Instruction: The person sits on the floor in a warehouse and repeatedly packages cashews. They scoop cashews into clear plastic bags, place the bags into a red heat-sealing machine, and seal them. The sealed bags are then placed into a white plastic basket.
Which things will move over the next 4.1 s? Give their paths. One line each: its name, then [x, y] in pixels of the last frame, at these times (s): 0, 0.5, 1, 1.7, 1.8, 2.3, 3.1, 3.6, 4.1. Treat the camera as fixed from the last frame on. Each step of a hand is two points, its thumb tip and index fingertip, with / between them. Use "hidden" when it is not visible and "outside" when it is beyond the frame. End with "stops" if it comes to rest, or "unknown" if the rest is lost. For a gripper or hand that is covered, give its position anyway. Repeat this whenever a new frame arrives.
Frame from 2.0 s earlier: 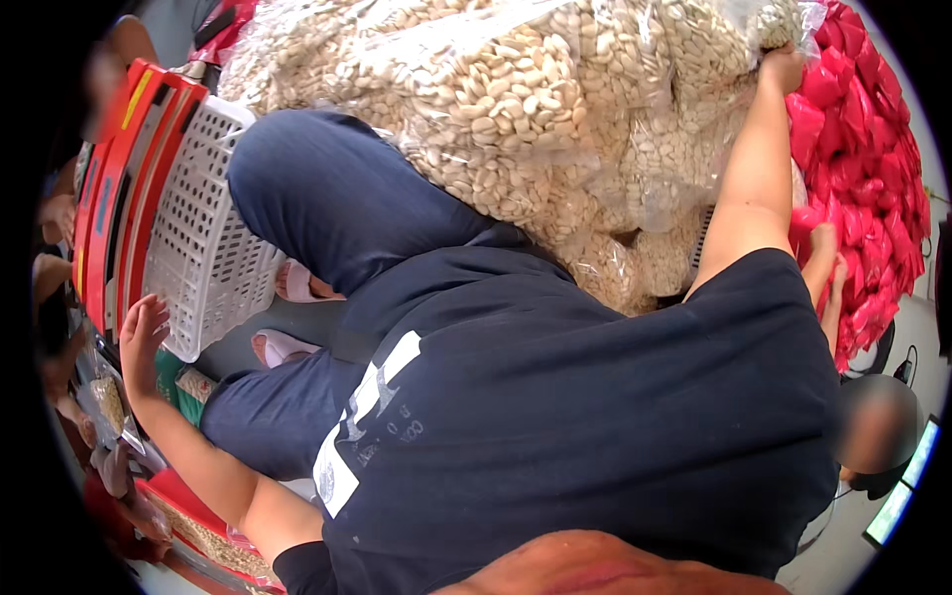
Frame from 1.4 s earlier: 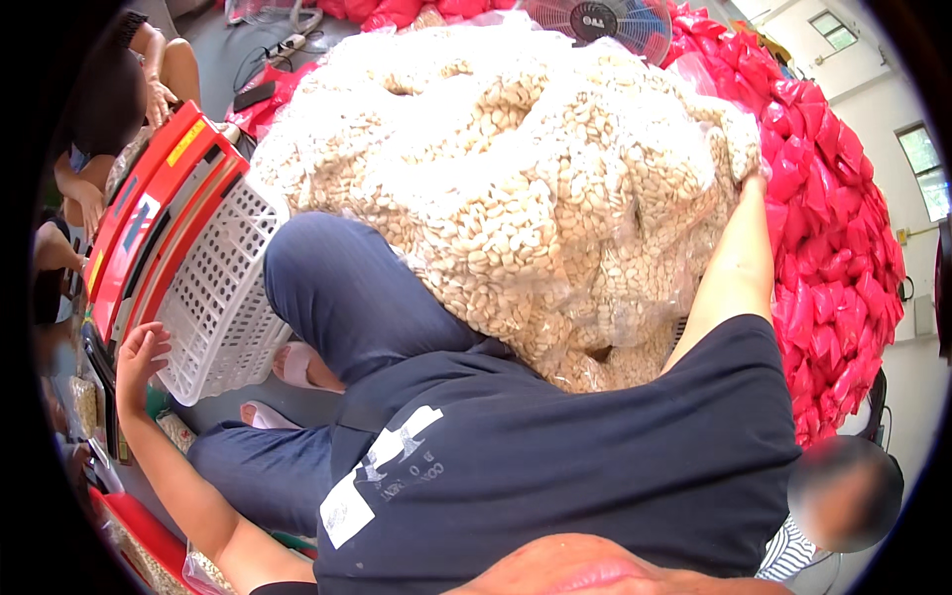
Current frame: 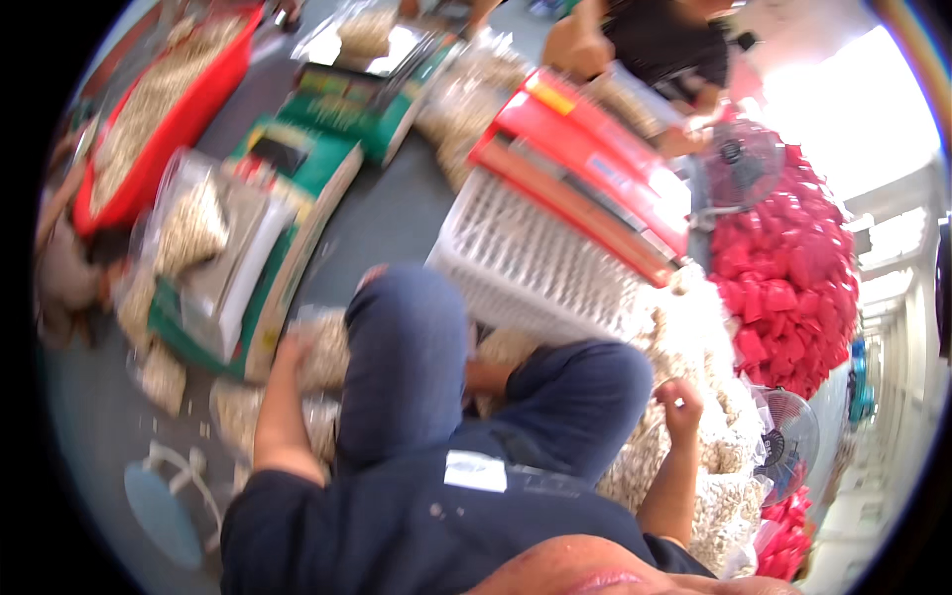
clear plastic bag of nuts: [323, 350] [317, 339] [394, 209] [567, 255] [570, 250] [574, 254] [567, 258] stops
left hand: [312, 341]/[301, 334] [310, 327]/[308, 333] [366, 166]/[376, 162] [576, 219]/[565, 203] [569, 221]/[556, 200] [517, 198]/[520, 187] [551, 202]/[544, 183] [513, 101]/[502, 114] [561, 198]/[547, 203]
right hand: [663, 388]/[661, 399] [655, 396]/[648, 407] [689, 342]/[679, 350] [599, 265]/[605, 262] [602, 264]/[606, 260] [641, 265]/[648, 269] [655, 262]/[651, 255] [669, 270]/[667, 263] [675, 270]/[671, 267]

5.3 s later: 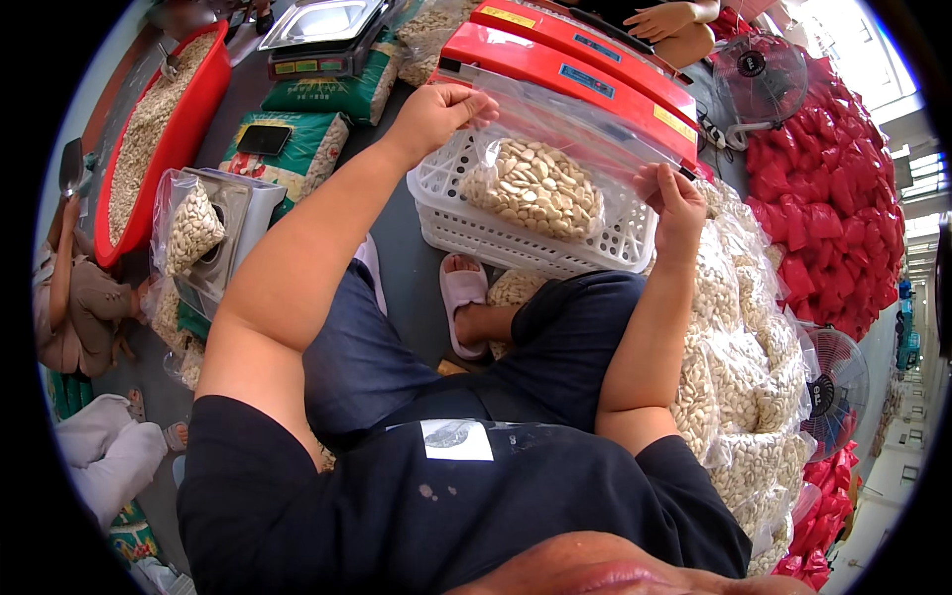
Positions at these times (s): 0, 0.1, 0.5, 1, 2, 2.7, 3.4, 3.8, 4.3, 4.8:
left hand: [486, 100]/[493, 108] [479, 97]/[485, 106] [472, 91]/[470, 106] [465, 86]/[468, 109] [485, 109]/[486, 118] [493, 110]/[492, 120] [480, 110]/[485, 123] [487, 108]/[489, 118] [496, 116]/[496, 119] [476, 131]/[475, 130]
right hand: [667, 167]/[654, 166] [674, 167]/[660, 167] [668, 165]/[652, 167] [674, 170]/[657, 174] [639, 178]/[634, 184] [571, 135]/[587, 122] [568, 143]/[578, 126] [571, 151]/[583, 127] [633, 185]/[624, 192] [629, 216]/[628, 217]

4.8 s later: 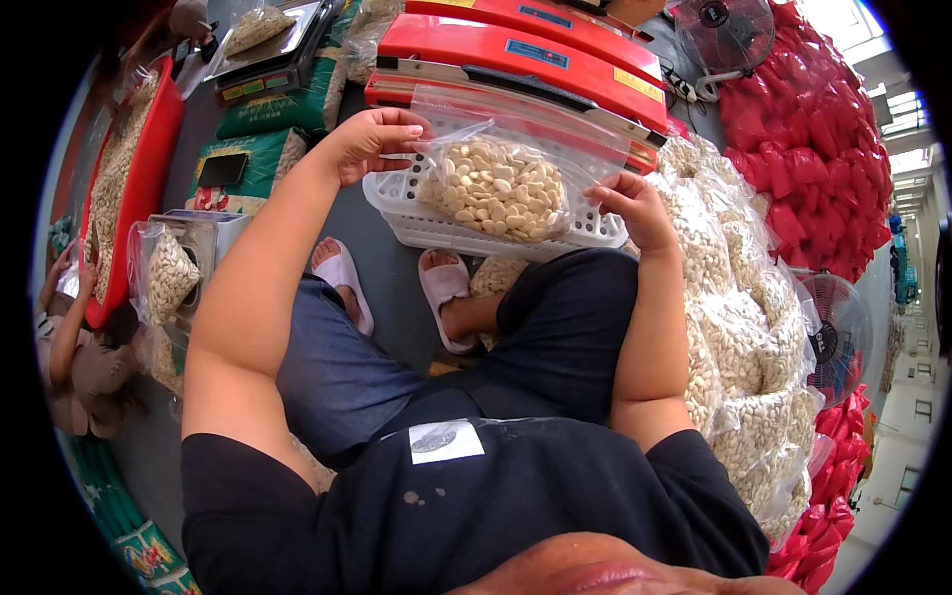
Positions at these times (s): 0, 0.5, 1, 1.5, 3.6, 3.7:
clear plastic bag of nuts: [503, 180] [497, 180] [517, 239] [852, 447] hidden hidden
left hand: [423, 127]/[423, 125] [420, 130]/[427, 122] [382, 69]/[389, 76] [431, 73]/[438, 81] [167, 394]/[142, 378] [192, 382]/[171, 370]
right hand: [600, 190]/[600, 191] [578, 174]/[577, 186] [640, 261]/[625, 295] [856, 501]/[846, 489] [783, 284]/[771, 244] [751, 263]/[733, 234]

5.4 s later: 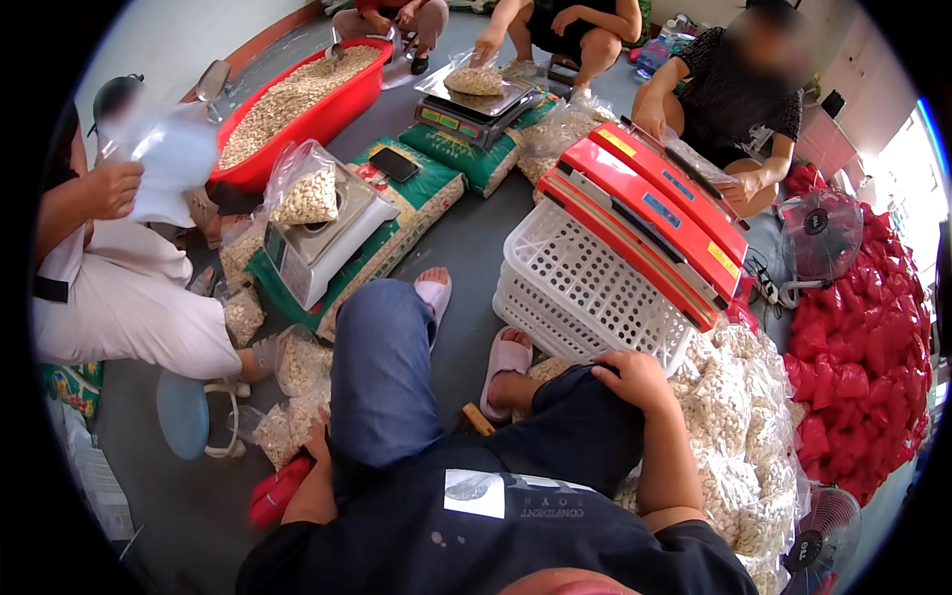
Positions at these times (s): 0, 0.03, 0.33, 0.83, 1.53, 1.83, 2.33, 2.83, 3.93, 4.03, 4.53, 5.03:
clear plastic bag of nuts: [311, 415] [310, 413] [311, 414] [322, 407] [315, 272] [561, 222] [600, 259] [597, 257] [600, 245] [598, 242] [589, 250] [591, 249]
left hand: [329, 426]/[315, 408] [333, 423]/[318, 405] [336, 414]/[322, 410] [335, 410]/[335, 414] [251, 222]/[257, 210] [573, 151]/[565, 170] [579, 208]/[586, 202] [584, 205]/[577, 170] [554, 177]/[560, 176] [547, 167]/[554, 168] [555, 177]/[555, 180] [564, 166]/[555, 176]
right hand: [599, 371]/[604, 364] [600, 371]/[604, 364] [601, 371]/[605, 364] [602, 371]/[609, 365] [591, 349]/[592, 328] [560, 272]/[605, 210] [649, 257]/[646, 263] [660, 251]/[657, 247] [687, 271]/[685, 265] [697, 280]/[695, 276] [665, 292]/[680, 287] [673, 282]/[683, 281]

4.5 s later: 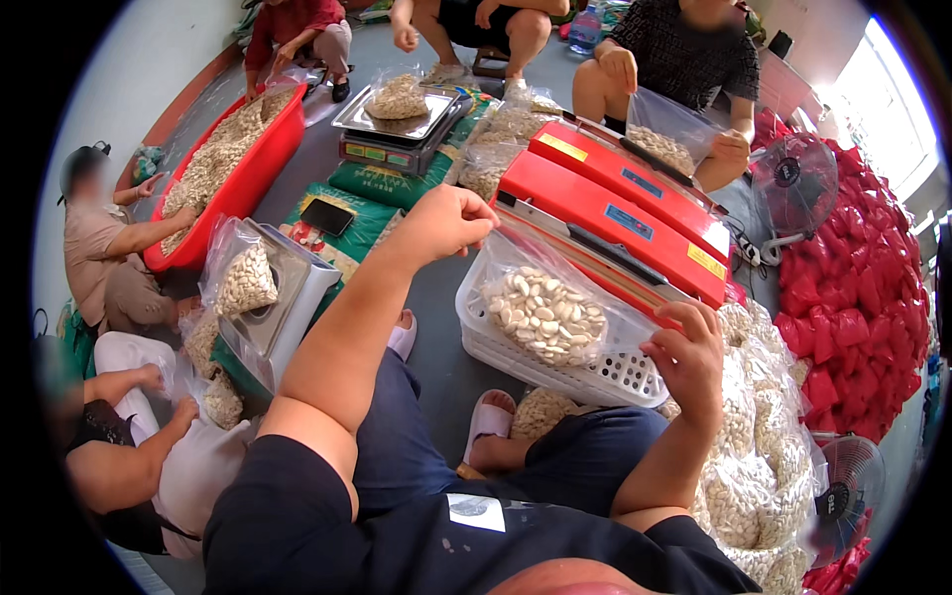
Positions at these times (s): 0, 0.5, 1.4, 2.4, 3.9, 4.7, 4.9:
clear plastic bag of nuts: [550, 306] [553, 304] [554, 326] [559, 306] [566, 311] [575, 314] [577, 316]
left hand: [493, 226]/[495, 228] [501, 209]/[494, 221] [579, 290]/[622, 239] [503, 231]/[500, 226] [510, 236]/[508, 236] [542, 241]/[535, 246] [541, 237]/[535, 249]
right hand: [647, 349]/[664, 340] [656, 331]/[667, 328] [608, 285]/[601, 234] [670, 308]/[669, 310] [682, 315]/[673, 316] [662, 312]/[656, 320] [661, 315]/[653, 324]

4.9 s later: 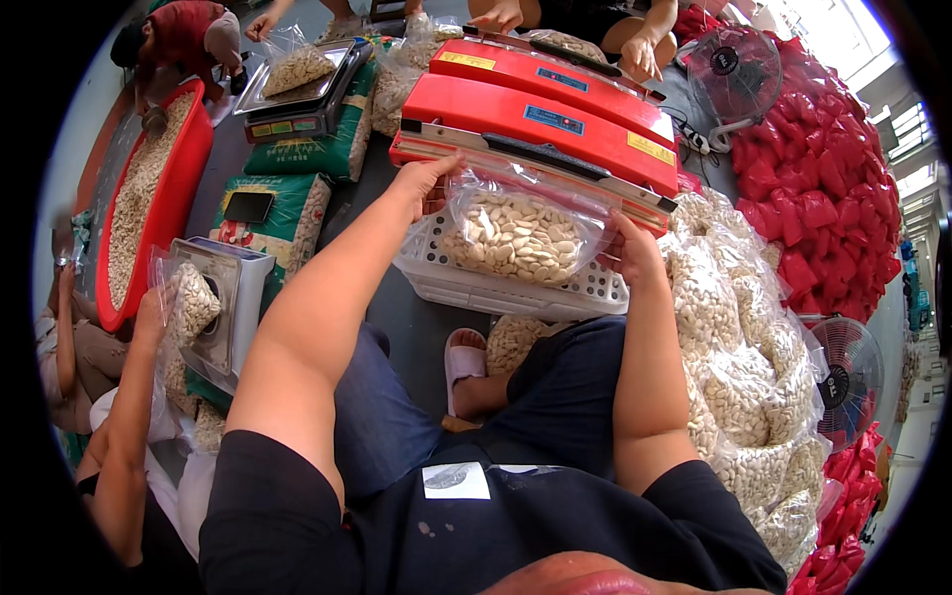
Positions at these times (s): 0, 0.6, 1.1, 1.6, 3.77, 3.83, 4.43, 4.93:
clear plastic bag of nuts: [521, 232] [517, 230] [505, 234] [500, 233] [523, 236] [528, 235] [531, 240] [510, 237]
left hand: [461, 157]/[458, 171] [459, 163]/[458, 171] [463, 164]/[462, 172] [445, 160]/[449, 173] [417, 172]/[415, 174] [418, 172]/[416, 173] [412, 244]/[415, 237] [392, 238]/[394, 231]
right hand: [614, 212]/[607, 224] [615, 204]/[611, 217] [528, 187]/[551, 160] [523, 193]/[547, 165] [613, 199]/[614, 201] [614, 199]/[618, 200] [556, 244]/[582, 236] [541, 251]/[554, 247]

